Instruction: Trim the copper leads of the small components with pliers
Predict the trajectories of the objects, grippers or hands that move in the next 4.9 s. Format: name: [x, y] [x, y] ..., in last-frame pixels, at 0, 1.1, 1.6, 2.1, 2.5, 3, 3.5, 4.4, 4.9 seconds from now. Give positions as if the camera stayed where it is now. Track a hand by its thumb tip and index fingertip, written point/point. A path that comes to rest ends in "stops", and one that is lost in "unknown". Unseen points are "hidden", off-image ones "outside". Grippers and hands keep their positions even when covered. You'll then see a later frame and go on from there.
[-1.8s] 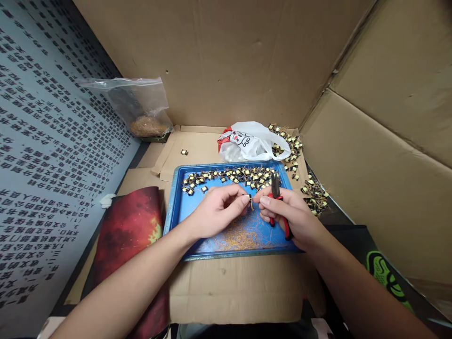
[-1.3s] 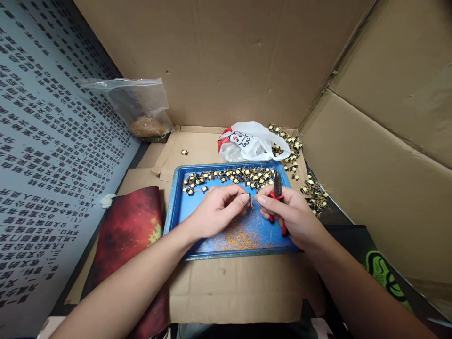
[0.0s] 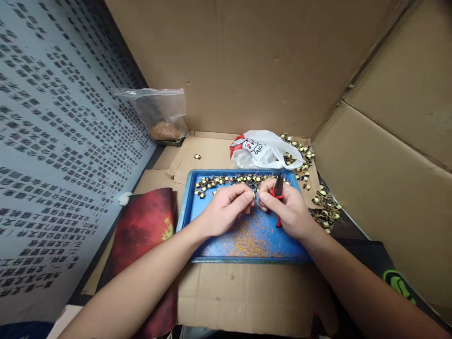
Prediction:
red-handled pliers: [278, 196] [276, 196] [275, 197] [272, 196] [273, 202] [273, 206] [273, 205] [276, 198] [276, 197]
small yellow-and-black component: [255, 195] [255, 197] [254, 197] [253, 201] [251, 201] [250, 200] [252, 206] [254, 200] [254, 201]
left hand: [256, 194]/[250, 209] [256, 195]/[248, 211] [255, 197]/[250, 209] [254, 199]/[246, 211] [253, 199]/[243, 211] [250, 200]/[240, 211] [252, 207]/[239, 215] [256, 197]/[246, 211] [257, 199]/[246, 212]
right hand: [258, 194]/[262, 201] [257, 197]/[259, 199] [255, 196]/[260, 201] [256, 199]/[259, 204] [259, 198]/[259, 203] [265, 202]/[258, 201] [262, 201]/[254, 200] [253, 204]/[256, 200] [254, 206]/[256, 201]

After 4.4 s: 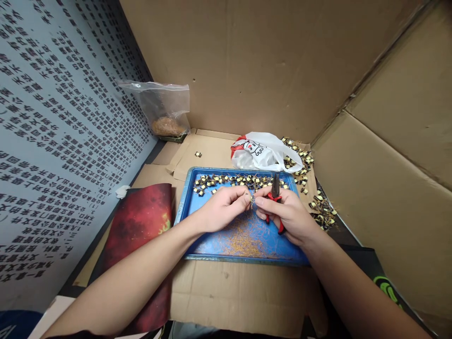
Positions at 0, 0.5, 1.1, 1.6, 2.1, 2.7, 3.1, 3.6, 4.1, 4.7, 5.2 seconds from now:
small yellow-and-black component: [253, 200] [253, 200] [253, 201] [252, 196] [252, 199] [254, 203] [255, 202] [254, 203] [245, 190] [252, 205] [252, 209]
left hand: [256, 197]/[244, 210] [257, 199]/[244, 211] [254, 205]/[238, 211] [252, 192]/[246, 207] [254, 198]/[241, 212] [258, 199]/[246, 214] [258, 200]/[245, 214] [260, 202]/[244, 213] [246, 190]/[232, 202] [258, 205]/[239, 214] [258, 210]/[237, 219]
right hand: [253, 203]/[255, 200] [253, 205]/[255, 201] [258, 198]/[256, 203] [257, 199]/[256, 202] [264, 197]/[264, 204] [254, 203]/[257, 204] [255, 206]/[256, 204] [254, 205]/[256, 204] [252, 210]/[249, 189] [251, 201]/[255, 205] [253, 210]/[255, 212]

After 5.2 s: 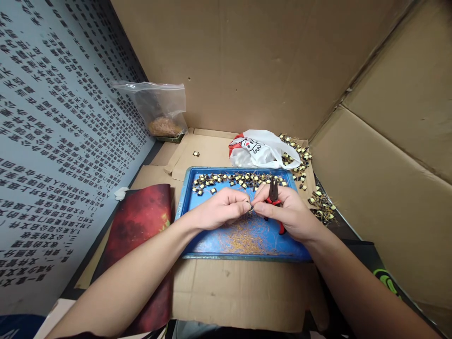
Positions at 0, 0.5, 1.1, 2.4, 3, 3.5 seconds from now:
red-handled pliers: [274, 201] [279, 195] [275, 193] [267, 190] [266, 189] [274, 187]
small yellow-and-black component: [251, 206] [253, 196] [250, 184] stops
left hand: [257, 207]/[236, 217] [248, 191]/[256, 191] [248, 184]/[244, 179] [247, 183]/[241, 179] [245, 179]/[235, 176] [247, 181]/[239, 178]
right hand: [252, 207]/[254, 209] [260, 194]/[264, 202] [259, 193]/[263, 188] [260, 193]/[249, 176] [261, 193]/[252, 172] [266, 186]/[260, 170]

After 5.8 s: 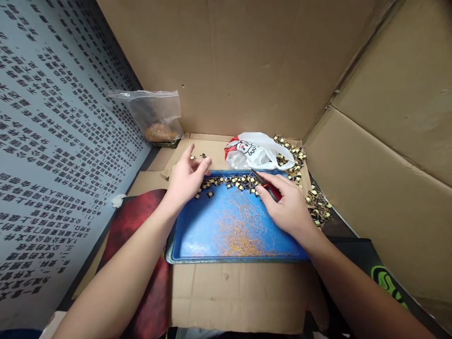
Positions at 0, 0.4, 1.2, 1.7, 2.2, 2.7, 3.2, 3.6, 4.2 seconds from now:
red-handled pliers: [267, 186] [254, 197] [267, 196] [267, 194] [267, 193] [269, 193] [266, 193] stops
small yellow-and-black component: hidden hidden [243, 189] [252, 196] [247, 198] [245, 196] [246, 196] stops
right hand: [258, 186]/[254, 175] [248, 199]/[241, 187] [247, 207]/[244, 188] [252, 196]/[255, 201] [253, 199]/[255, 200] [250, 198]/[254, 201] [251, 195]/[257, 203] [251, 206]/[261, 210] [253, 198]/[258, 205]

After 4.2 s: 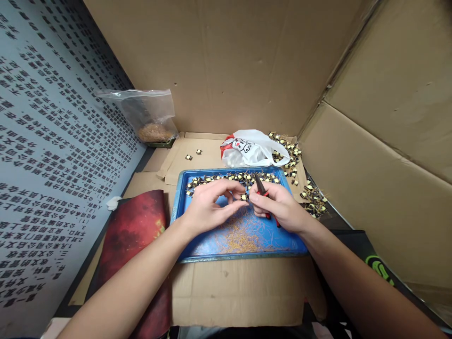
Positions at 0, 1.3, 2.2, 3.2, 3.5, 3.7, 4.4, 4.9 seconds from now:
red-handled pliers: [262, 193] [265, 190] [262, 195] [261, 196] [260, 196] [261, 196] [261, 196] [263, 203]
left hand: [248, 204]/[244, 195] [251, 210]/[249, 195] [251, 206]/[244, 218] [251, 208]/[241, 216] [251, 208]/[240, 217] [251, 207]/[241, 218] [251, 208]/[240, 219] [247, 204]/[240, 210]
right hand: [249, 196]/[255, 202] [248, 198]/[253, 200] [249, 208]/[256, 208] [245, 206]/[253, 207] [244, 205]/[253, 207] [247, 200]/[254, 205] [244, 203]/[253, 205] [244, 205]/[247, 205]

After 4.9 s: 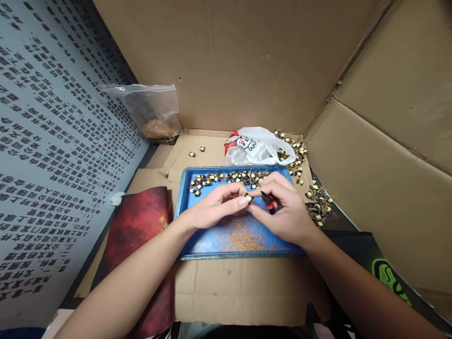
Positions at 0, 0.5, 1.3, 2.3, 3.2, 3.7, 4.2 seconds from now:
red-handled pliers: [268, 202] [270, 195] [273, 194] [276, 194] [274, 198] [275, 193] [269, 199]
small yellow-and-black component: [249, 199] [250, 193] [250, 196] [251, 200] [249, 207] [241, 183] [249, 190]
left hand: [253, 203]/[245, 209] [252, 194]/[249, 205] [249, 194]/[248, 211] [252, 198]/[246, 214] [251, 206]/[238, 221] [243, 184]/[246, 196] [250, 192]/[248, 199]
right hand: [249, 204]/[252, 203] [251, 199]/[252, 191] [255, 196]/[254, 200] [253, 197]/[251, 199] [252, 203]/[253, 207] [253, 189]/[255, 189] [250, 196]/[246, 181]

